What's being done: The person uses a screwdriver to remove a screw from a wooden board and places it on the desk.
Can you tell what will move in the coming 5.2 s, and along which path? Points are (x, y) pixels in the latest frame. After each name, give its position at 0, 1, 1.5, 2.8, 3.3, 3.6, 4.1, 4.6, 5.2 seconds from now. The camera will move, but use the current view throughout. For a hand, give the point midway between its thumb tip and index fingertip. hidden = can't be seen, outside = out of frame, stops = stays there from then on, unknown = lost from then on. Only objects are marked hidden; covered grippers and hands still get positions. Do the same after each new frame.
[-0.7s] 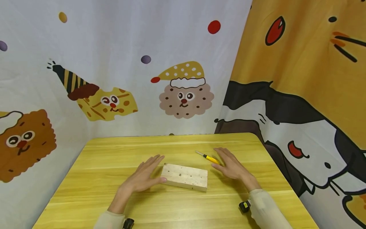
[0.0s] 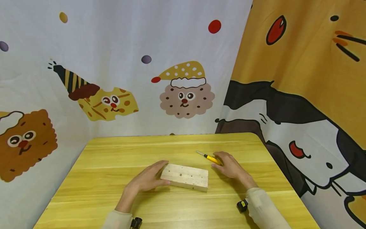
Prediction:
yellow-handled screwdriver: (210, 158) (210, 156) (208, 149) (186, 163) (185, 164) (184, 165) stops
right hand: (214, 160) (216, 159) (213, 151) (188, 161) (186, 162) (184, 164) (182, 164) (183, 163) (181, 160)

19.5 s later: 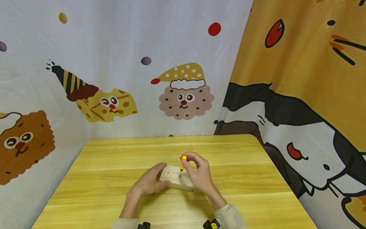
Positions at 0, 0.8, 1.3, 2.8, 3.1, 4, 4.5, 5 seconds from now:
yellow-handled screwdriver: (182, 166) (182, 166) (182, 166) (182, 167) (182, 166) (182, 165) (185, 163) (191, 159)
right hand: (182, 160) (181, 160) (181, 161) (181, 160) (180, 160) (182, 159) (187, 157) (195, 153)

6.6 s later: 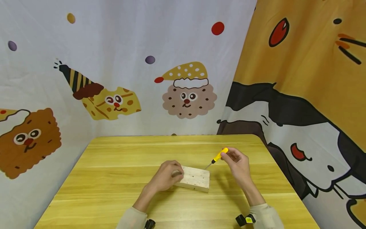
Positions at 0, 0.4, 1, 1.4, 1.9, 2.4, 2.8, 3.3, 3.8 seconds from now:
small metal screw: (182, 174) (182, 174) (182, 174) (182, 173) (171, 167) (155, 166) hidden hidden hidden
left hand: (185, 177) (185, 177) (184, 176) (183, 171) (173, 167) (156, 166) (151, 168) (151, 170) (152, 172)
right hand: (223, 152) (224, 153) (224, 153) (224, 153) (226, 153) (225, 156) (225, 156) (224, 158) (224, 165)

